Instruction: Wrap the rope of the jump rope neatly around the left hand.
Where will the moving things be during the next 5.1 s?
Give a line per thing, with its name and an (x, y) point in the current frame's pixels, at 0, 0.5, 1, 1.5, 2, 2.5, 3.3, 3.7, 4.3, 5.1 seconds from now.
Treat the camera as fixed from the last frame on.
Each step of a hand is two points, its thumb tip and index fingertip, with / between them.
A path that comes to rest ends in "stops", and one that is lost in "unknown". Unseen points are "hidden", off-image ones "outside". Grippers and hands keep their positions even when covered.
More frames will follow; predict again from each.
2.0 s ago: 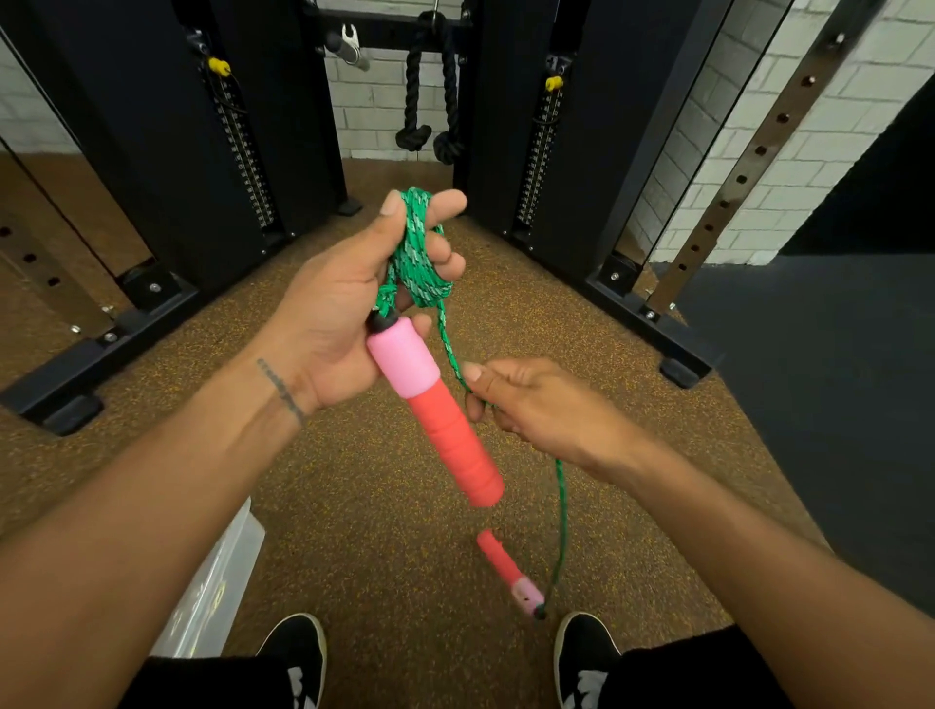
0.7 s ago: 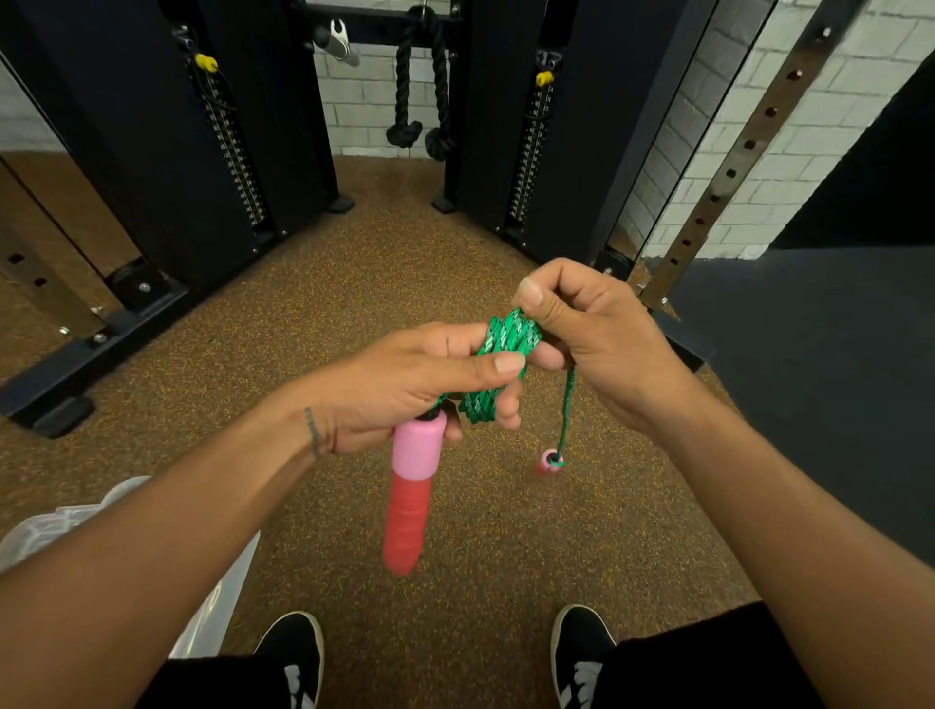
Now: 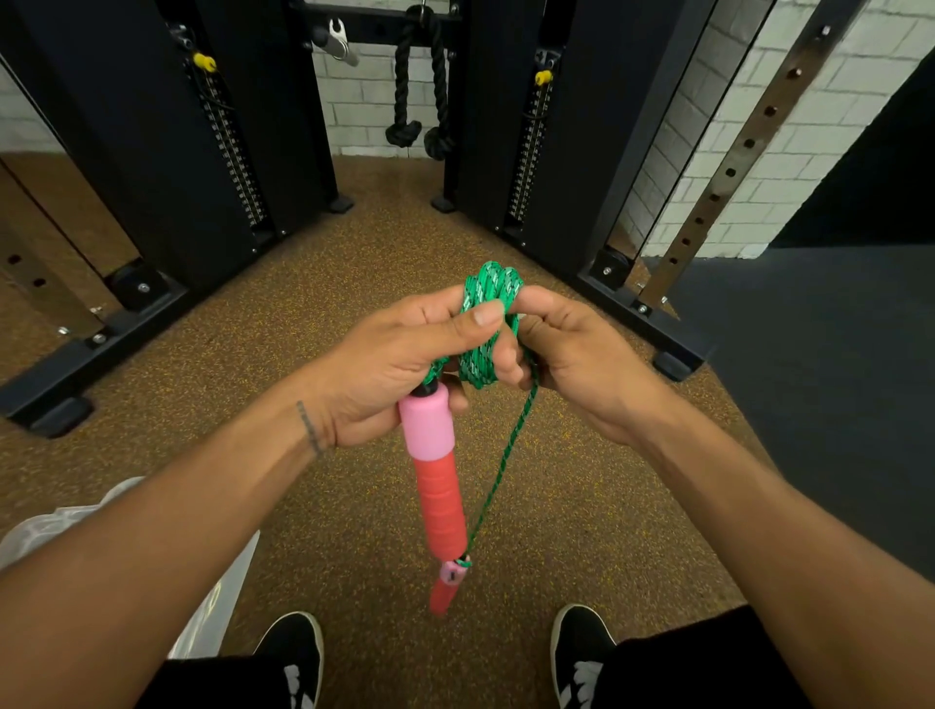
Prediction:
green jump rope with red and pink handles: (482, 351) (461, 326) (432, 316) (453, 334) (469, 385) (492, 392) (489, 346) (437, 304) (464, 375) (473, 390)
left hand: (504, 313)/(545, 302) (486, 283)/(518, 272) (449, 255)/(472, 252) (477, 285)/(500, 279) (493, 292)/(525, 357) (494, 422)/(532, 384) (502, 365)/(546, 310) (460, 308)/(486, 256) (495, 346)/(513, 355) (499, 337)/(543, 387)
right hand: (510, 311)/(476, 315) (472, 338)/(457, 359) (445, 382)/(450, 406) (459, 389)/(472, 396) (478, 345)/(492, 340) (506, 318)/(512, 331) (496, 344)/(481, 361) (448, 386)/(426, 402) (492, 364)/(495, 362) (518, 298)/(462, 335)

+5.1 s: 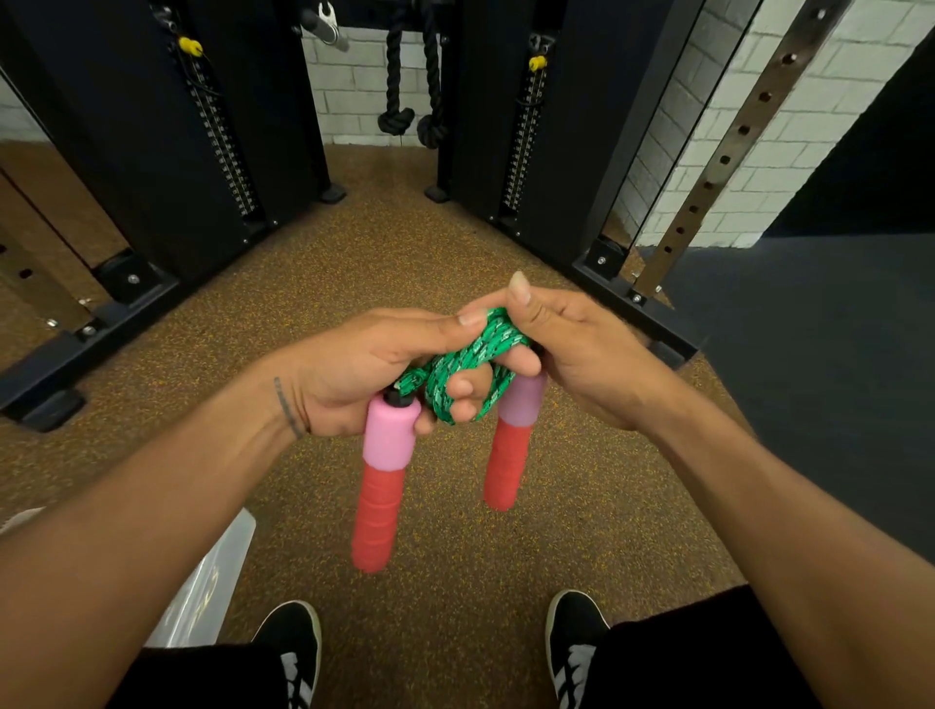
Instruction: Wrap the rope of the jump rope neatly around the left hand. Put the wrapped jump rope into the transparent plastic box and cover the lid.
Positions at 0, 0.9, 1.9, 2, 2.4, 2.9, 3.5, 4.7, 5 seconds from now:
green jump rope with red and pink handles: (465, 374) (483, 364) (441, 363) (416, 369) (282, 391) (137, 478) (165, 528) (207, 542) (208, 535)
left hand: (491, 320)/(535, 371) (499, 331)/(497, 327) (430, 329)/(427, 266) (402, 336)/(404, 276) (238, 367)/(239, 339) (87, 465)/(96, 438) (129, 510)/(129, 491) (178, 558)/(159, 525) (185, 557)/(172, 534)
right hand: (509, 282)/(454, 320) (475, 293)/(468, 331) (455, 304)/(427, 291) (423, 310)/(394, 297) (274, 340)/(260, 320) (123, 444)/(115, 428) (148, 497)/(134, 486) (183, 545)/(204, 530) (195, 531)/(225, 522)

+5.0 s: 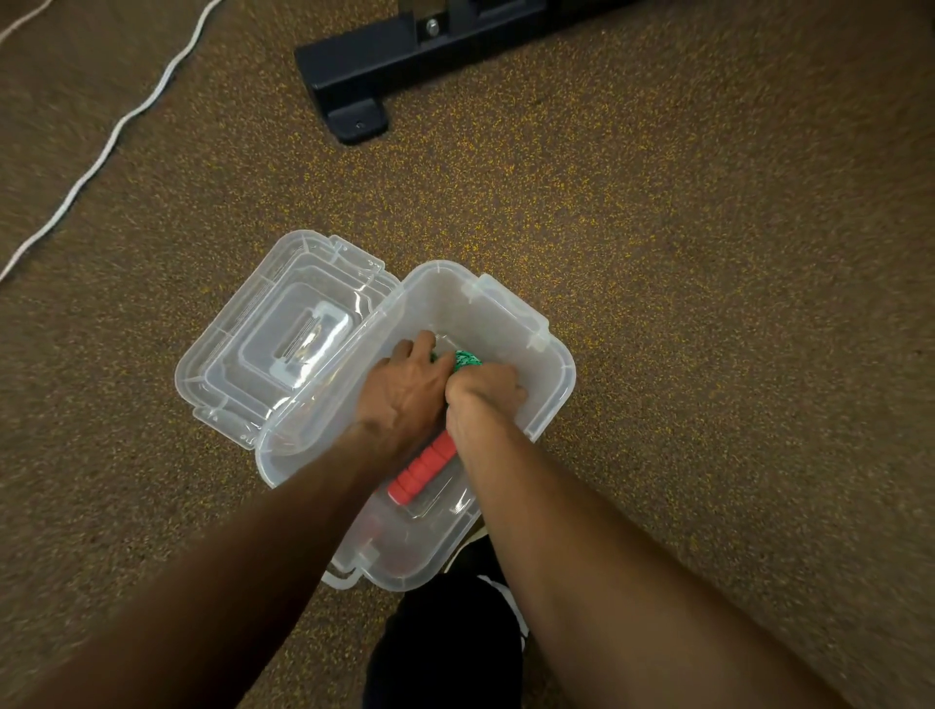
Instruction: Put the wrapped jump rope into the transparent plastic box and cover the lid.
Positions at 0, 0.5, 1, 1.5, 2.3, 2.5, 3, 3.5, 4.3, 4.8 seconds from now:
green jump rope with red and pink handles: (457, 368) (452, 373) (442, 378) (411, 396) stops
transparent plastic box lid: (288, 336) (288, 336) (288, 336) (288, 336) (296, 337) (300, 339) (292, 309) (329, 257) (419, 426) (418, 423)
left hand: (451, 396)/(445, 359) (455, 397)/(445, 364) (460, 415)/(446, 391) (429, 363)/(435, 351) (249, 306)/(239, 286) (224, 320)/(213, 296) (239, 212)/(238, 252) (305, 165)/(289, 202) (538, 471)/(499, 439) (507, 468)/(503, 426)
right hand: (469, 373)/(493, 376) (466, 375)/(484, 366) (456, 392)/(447, 394) (433, 338)/(423, 339) (372, 289)/(394, 286) (385, 295)/(403, 292) (413, 278)/(394, 265) (444, 220)/(415, 199) (470, 294)/(449, 256) (470, 294)/(454, 284)

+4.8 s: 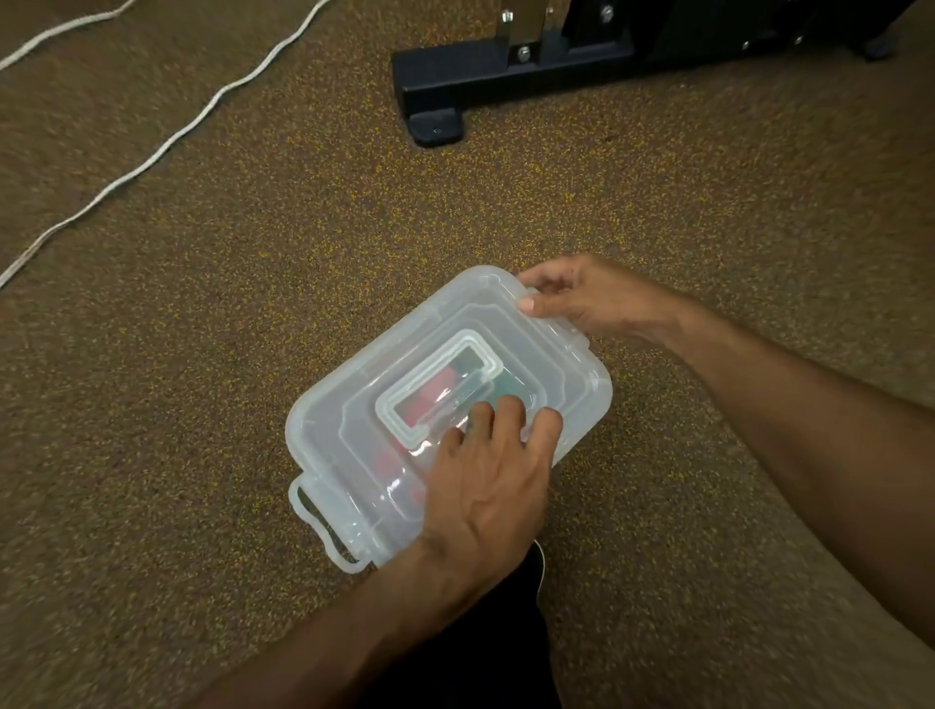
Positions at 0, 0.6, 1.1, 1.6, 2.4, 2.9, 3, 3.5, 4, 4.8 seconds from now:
transparent plastic box lid: (447, 414) (435, 374) (434, 373) (435, 377) (438, 377) (438, 389) (430, 389) (419, 386) (422, 385) (422, 394)
transparent plastic box: (450, 433) (437, 393) (435, 391) (435, 392) (437, 390) stops
left hand: (522, 475)/(528, 433) (557, 463)/(512, 393) (594, 385)/(531, 315) (565, 371)/(538, 277) (570, 376)/(531, 282) (361, 343)/(366, 311) (328, 385)/(307, 342) (315, 403)/(310, 455) (324, 400)/(305, 446) (358, 405)/(316, 363)
right hand: (519, 303)/(504, 291) (512, 267)/(504, 252) (552, 249)/(528, 295) (563, 250)/(544, 283) (553, 288)/(555, 266) (433, 450)/(402, 370) (395, 476)/(362, 395) (358, 508)/(346, 405) (359, 505)/(346, 402) (360, 482)/(368, 386)

